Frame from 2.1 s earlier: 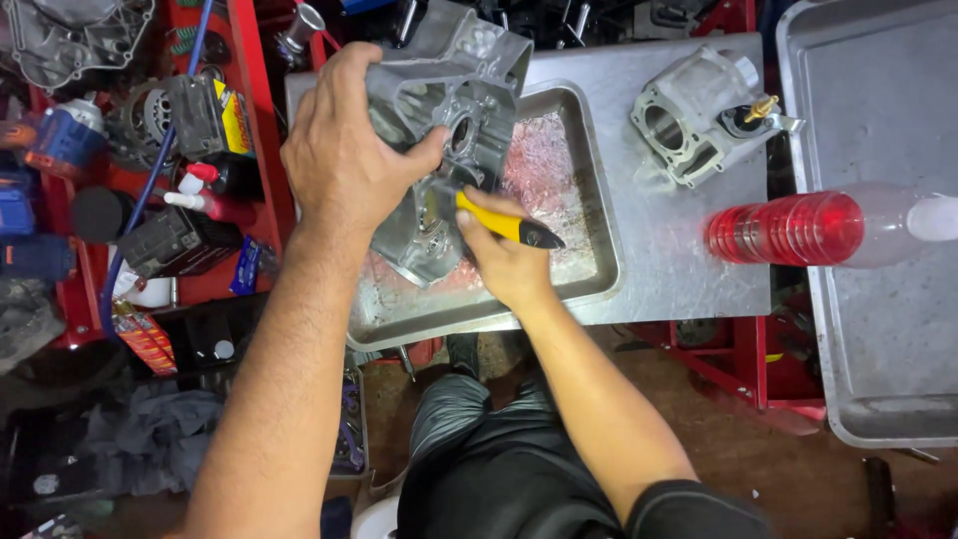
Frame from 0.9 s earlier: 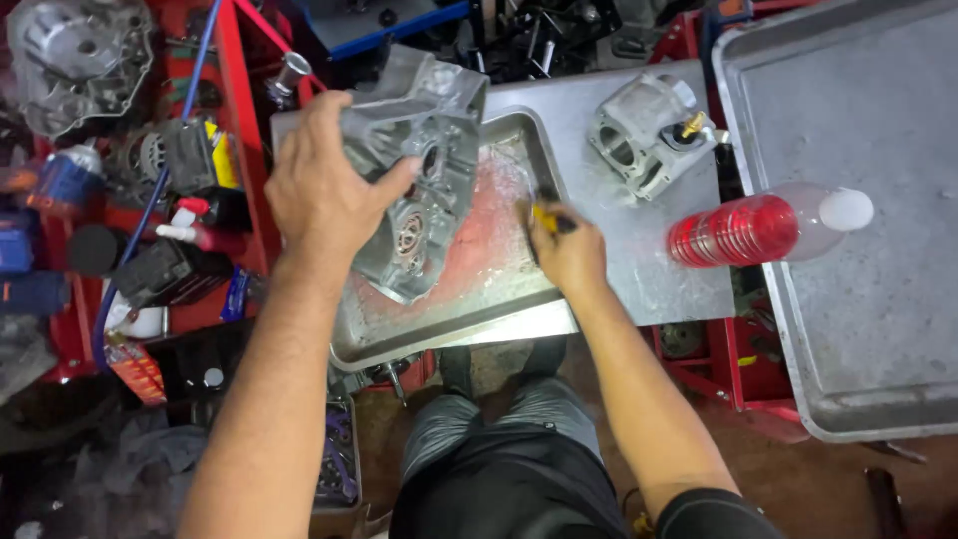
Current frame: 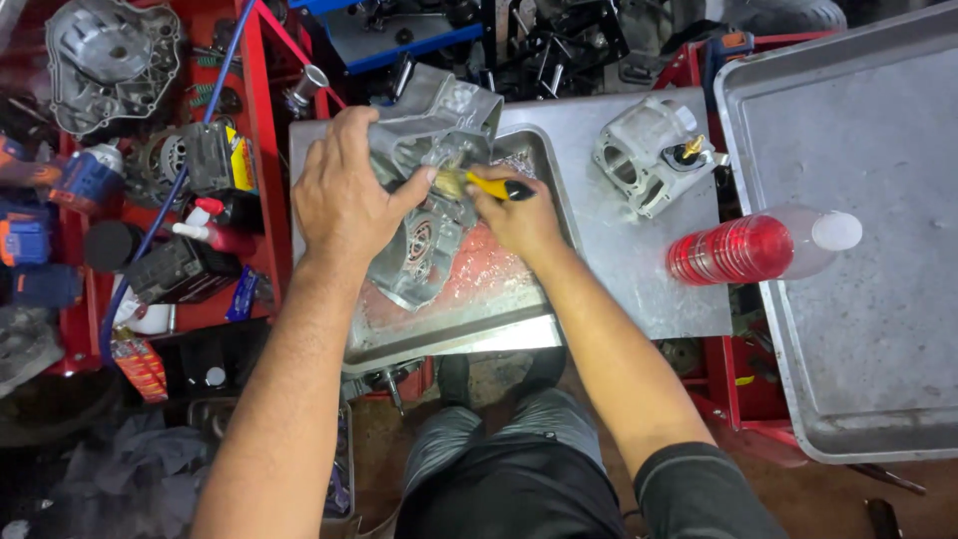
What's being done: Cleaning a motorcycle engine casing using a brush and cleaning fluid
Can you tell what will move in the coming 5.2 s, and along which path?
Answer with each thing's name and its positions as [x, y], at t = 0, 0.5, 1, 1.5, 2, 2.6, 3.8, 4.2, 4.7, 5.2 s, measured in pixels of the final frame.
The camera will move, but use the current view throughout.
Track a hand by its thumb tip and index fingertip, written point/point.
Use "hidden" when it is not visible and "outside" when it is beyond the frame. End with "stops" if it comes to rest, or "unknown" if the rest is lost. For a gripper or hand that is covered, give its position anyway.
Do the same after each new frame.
yellow and black handled brush: [485, 184] [509, 217] [483, 181] [497, 200] [499, 191] [514, 206] [515, 235] [523, 215] [501, 182] [537, 125]
left hand: [432, 175]/[372, 115] [434, 177]/[372, 117] [428, 165]/[370, 113] [430, 171]/[374, 120] [437, 168]/[379, 117] [437, 178]/[381, 127] [434, 168]/[379, 115] [432, 162]/[379, 111] [443, 162]/[384, 112] [440, 153]/[381, 108]
right hand: [470, 192]/[471, 176] [488, 218]/[491, 207] [457, 174]/[465, 154] [469, 196]/[468, 177] [485, 190]/[489, 175] [496, 204]/[499, 191] [506, 239]/[505, 228] [507, 217]/[508, 208] [478, 172]/[474, 161] [517, 133]/[520, 109]

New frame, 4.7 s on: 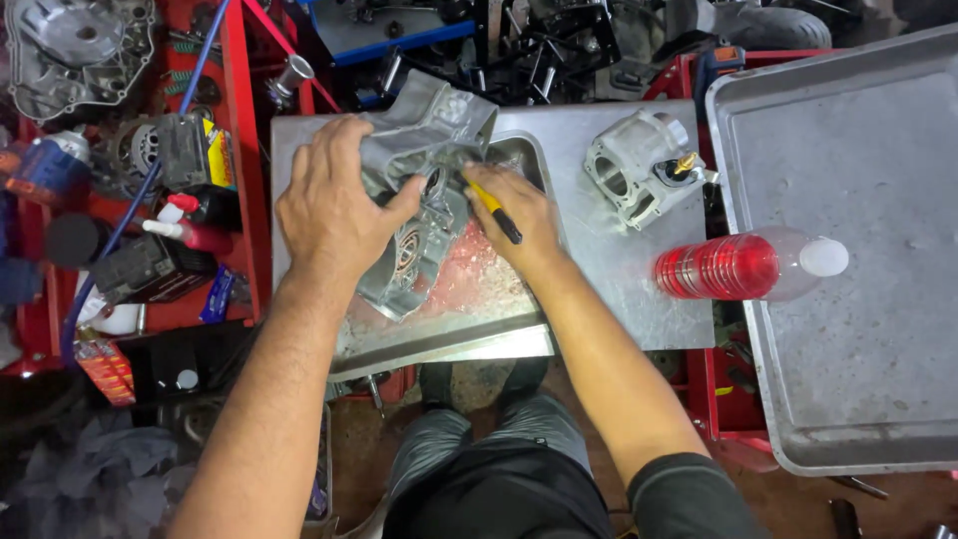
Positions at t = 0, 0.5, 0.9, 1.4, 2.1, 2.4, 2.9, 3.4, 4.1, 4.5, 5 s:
silver engine crankcase half: [425, 190] [419, 188] [422, 190] [423, 201] [405, 201] [401, 199] [397, 221] [403, 220] [401, 207] [404, 199] [388, 205]
yellow and black handled brush: [486, 199] [525, 141] [552, 190] [493, 64] [531, 207] [448, 307] [426, 333] [427, 288] [434, 282] [417, 307] [395, 328]
left hand: [426, 180]/[364, 128] [424, 171]/[361, 123] [424, 176]/[365, 129] [420, 183]/[371, 117] [433, 180]/[413, 127] [381, 209]/[350, 148] [358, 215]/[387, 227] [365, 216]/[381, 221] [320, 186]/[356, 187] [369, 169]/[352, 170] [363, 202]/[375, 200]
right hand: [463, 189]/[459, 177] [504, 148]/[508, 124] [535, 186]/[542, 172] [474, 102]/[467, 78] [524, 223]/[537, 212] [416, 304]/[419, 281] [409, 323]/[411, 313] [395, 269]/[401, 249] [414, 276]/[410, 262] [392, 297]/[384, 283] [376, 327]/[357, 312]

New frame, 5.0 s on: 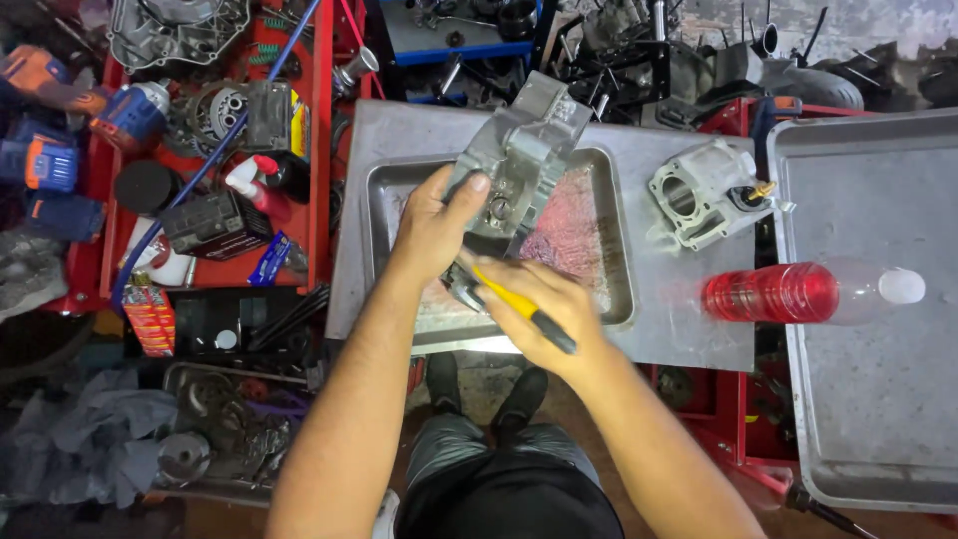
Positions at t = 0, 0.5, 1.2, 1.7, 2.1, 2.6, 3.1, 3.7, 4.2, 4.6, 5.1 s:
silver engine crankcase half: [504, 187] [509, 194] [502, 199] [508, 192] [508, 193] [514, 187] [515, 194] [526, 189] [557, 201] [545, 184] [543, 188]
yellow and black handled brush: [509, 298] [559, 252] [536, 267] [521, 243] [541, 234] [562, 257] [606, 256] [582, 241] [606, 76] [611, 22] [659, 52]
left hand: [487, 180]/[489, 182] [486, 181]/[494, 178] [427, 164]/[482, 168] [419, 156]/[484, 158] [451, 164]/[473, 170] [496, 157]/[477, 97] [511, 158]/[489, 129] [507, 145]/[477, 118] [568, 204]/[496, 78] [562, 197]/[498, 100] [550, 197]/[506, 111]
right hand: [489, 295]/[477, 278] [530, 239]/[528, 214] [520, 266]/[513, 249] [511, 248]/[515, 245] [522, 227]/[518, 210] [543, 251]/[535, 232] [581, 250]/[589, 232] [556, 239]/[568, 225] [581, 108]/[564, 83] [584, 56]/[578, 40] [632, 73]/[630, 56]

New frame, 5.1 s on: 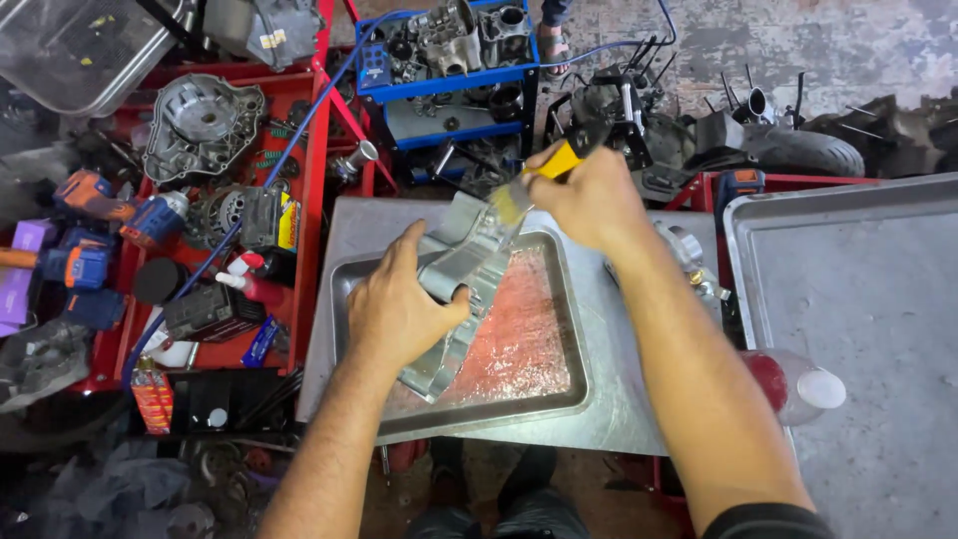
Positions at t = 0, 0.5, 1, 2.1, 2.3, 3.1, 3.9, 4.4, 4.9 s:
silver engine crankcase half: [457, 287] [460, 292] [452, 293] [459, 285] [455, 287] [468, 279] [465, 281] [467, 280] [434, 278]
yellow and black handled brush: [554, 165] [562, 204] [535, 290] [497, 354] [502, 358] [523, 353] [486, 310] [551, 314] [526, 343]
left hand: [462, 296]/[419, 222] [455, 291]/[422, 230] [442, 277]/[407, 230] [421, 263]/[412, 234] [416, 266]/[407, 236] [425, 266]/[414, 234] [420, 273]/[407, 235] [425, 274]/[412, 238] [406, 278]/[388, 242]
right hand: [530, 184]/[530, 168] [540, 213]/[544, 200] [515, 284]/[520, 269] [485, 359]/[483, 338] [490, 363]/[492, 351] [517, 355]/[521, 342] [474, 311]/[469, 296] [536, 311]/[539, 295] [520, 346]/[523, 338]

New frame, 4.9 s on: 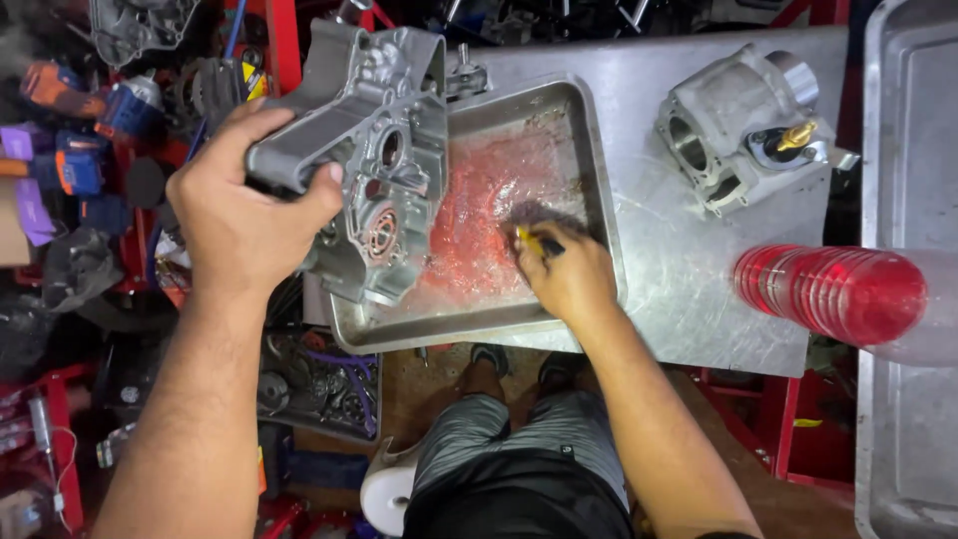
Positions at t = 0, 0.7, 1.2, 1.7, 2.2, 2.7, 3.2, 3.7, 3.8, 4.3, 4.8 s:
silver engine crankcase half: [371, 165] [356, 154] [342, 165] [339, 162] [343, 160] [337, 161] [327, 165] [326, 162] [324, 162] [328, 169] [333, 168]
yellow and black handled brush: [533, 241] [438, 259] [476, 252] [435, 258] [421, 265] [416, 270] [432, 267] [435, 248] [427, 237] [436, 167] [430, 160]
left hand: [328, 167]/[287, 113] [320, 162]/[279, 110] [304, 158]/[269, 107] [300, 154]/[263, 102] [297, 149]/[262, 100] [288, 148]/[253, 99] [290, 142]/[255, 98] [292, 145]/[252, 101] [291, 145]/[250, 100] [294, 161]/[256, 115] [304, 167]/[262, 120]
right hand: [524, 246]/[530, 234] [403, 260]/[404, 233] [467, 257]/[473, 233] [415, 265]/[419, 248] [400, 268]/[400, 251] [395, 276]/[394, 256] [412, 271]/[413, 254] [423, 256]/[425, 236] [403, 239]/[406, 214] [412, 175]/[413, 155] [387, 159]/[391, 130]

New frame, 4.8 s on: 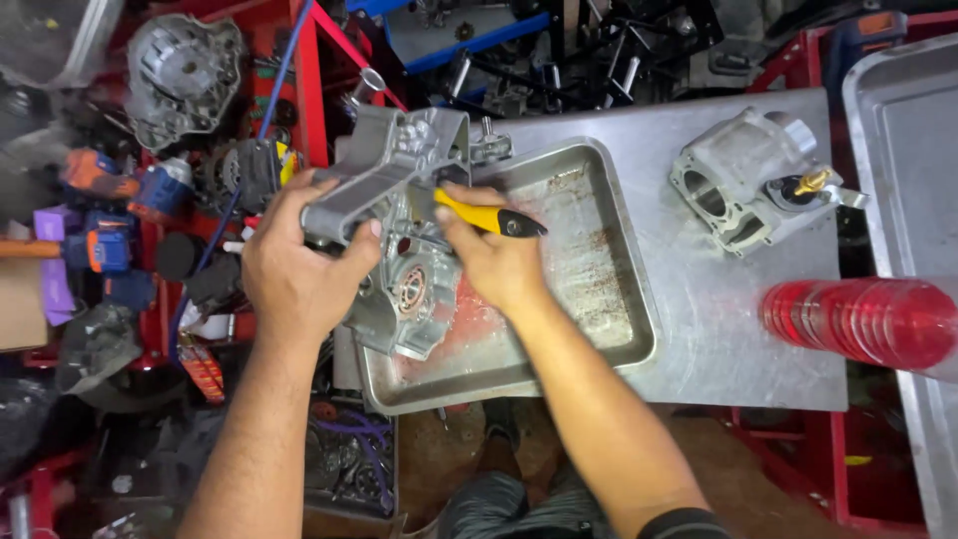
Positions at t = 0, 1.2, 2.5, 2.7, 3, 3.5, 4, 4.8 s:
silver engine crankcase half: [395, 228] [409, 230] [414, 223] [415, 225] [418, 228] [413, 248] [406, 250] [492, 330]
yellow and black handled brush: [479, 216] [463, 246] [484, 293] [482, 290] [502, 264] [530, 239] [551, 245] [620, 327]
left hand: [369, 229]/[334, 188] [379, 232]/[344, 194] [391, 226]/[355, 184] [394, 224]/[356, 185] [400, 224]/[358, 183] [407, 227]/[362, 189] [421, 222]/[375, 183] [423, 353]/[461, 298]
right hand: [441, 217]/[441, 191] [432, 255]/[434, 232] [473, 295]/[469, 282] [468, 296]/[467, 285] [490, 269]/[490, 256] [509, 247]/[510, 229] [536, 259]/[539, 240] [597, 306]/[601, 303]

